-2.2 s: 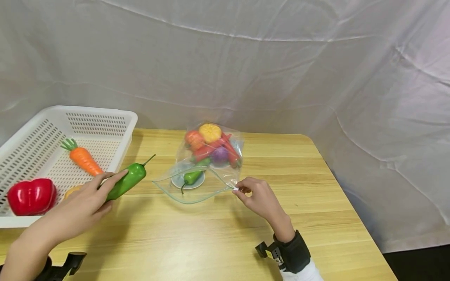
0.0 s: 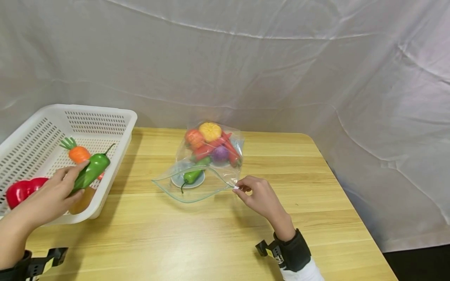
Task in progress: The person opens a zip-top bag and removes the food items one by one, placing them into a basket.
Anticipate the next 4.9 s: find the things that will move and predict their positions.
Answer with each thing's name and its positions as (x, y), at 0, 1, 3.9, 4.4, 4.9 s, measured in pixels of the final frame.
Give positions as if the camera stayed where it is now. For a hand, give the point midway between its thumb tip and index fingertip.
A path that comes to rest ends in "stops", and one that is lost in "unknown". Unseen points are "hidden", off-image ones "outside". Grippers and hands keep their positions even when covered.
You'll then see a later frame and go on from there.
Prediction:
green chili pepper: (91, 172) (96, 180) (93, 186) stops
left hand: (84, 176) (102, 176) (186, 187) (191, 188) (195, 188)

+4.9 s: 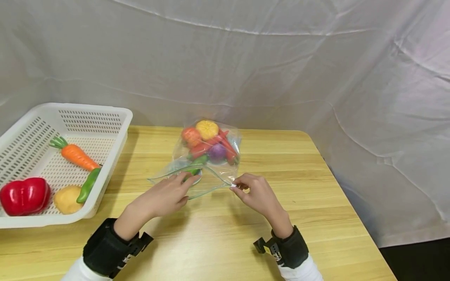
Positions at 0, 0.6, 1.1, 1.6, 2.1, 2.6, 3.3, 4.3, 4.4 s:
left hand: (192, 186) (195, 185) (198, 183) (199, 183) (199, 181) (199, 179) (199, 177) stops

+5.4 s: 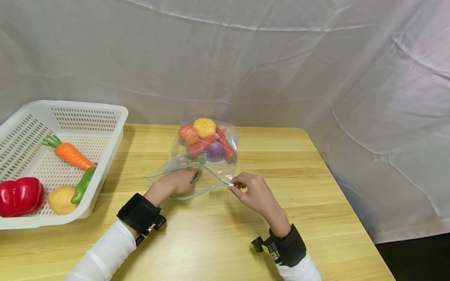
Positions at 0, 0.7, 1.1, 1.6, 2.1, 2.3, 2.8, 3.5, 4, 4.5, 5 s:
green chili pepper: (194, 164) (192, 168) (192, 170) (191, 174) (191, 178) (190, 178) (188, 180) (180, 181) (171, 179) (151, 175) (133, 175)
left hand: (195, 175) (194, 178) (191, 181) (188, 185) (186, 189) (185, 189) (182, 191) (173, 193) (166, 192) (148, 189) (131, 188)

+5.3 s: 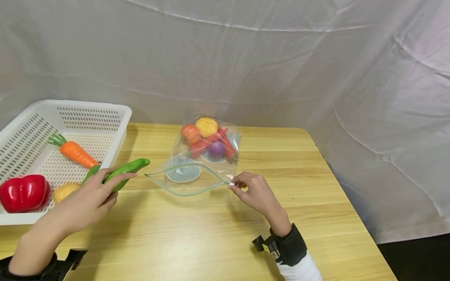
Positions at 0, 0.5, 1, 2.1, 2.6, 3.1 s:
green chili pepper: (125, 172) (110, 168) (97, 166) (89, 164) (88, 164) (85, 165)
left hand: (124, 185) (110, 183) (99, 180) (91, 178) (86, 179) (84, 177)

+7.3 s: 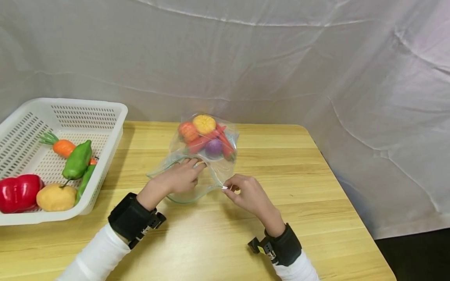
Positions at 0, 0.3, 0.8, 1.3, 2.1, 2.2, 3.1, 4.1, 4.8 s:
left hand: (199, 171) (199, 171) (198, 169) (202, 164) (211, 158) (211, 158) (213, 154) (215, 151) (217, 151)
right hand: (221, 190) (219, 192) (216, 195) (217, 197) (216, 188) (216, 186) (211, 173) (213, 175) (214, 178)

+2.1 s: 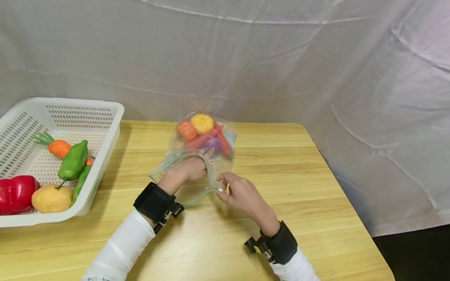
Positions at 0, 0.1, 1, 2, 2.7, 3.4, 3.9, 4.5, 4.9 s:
purple onion: (212, 145) (212, 145) (212, 145) (212, 145) (215, 150) (215, 149) (214, 152) (209, 160) (206, 165)
left hand: (209, 158) (209, 158) (211, 153) (213, 150) (215, 151) (215, 151) (214, 159) (209, 165) (205, 168)
right hand: (214, 187) (214, 185) (209, 173) (211, 175) stops

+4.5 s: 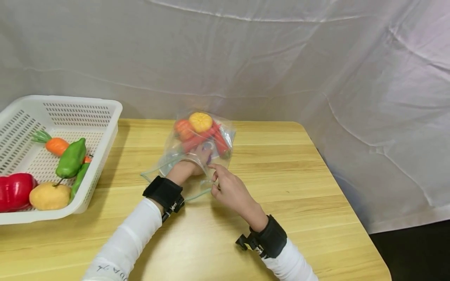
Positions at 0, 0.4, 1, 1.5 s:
purple onion: (207, 158) (204, 163) (198, 171) (195, 173)
left hand: (207, 163) (203, 166) (198, 174) (191, 179)

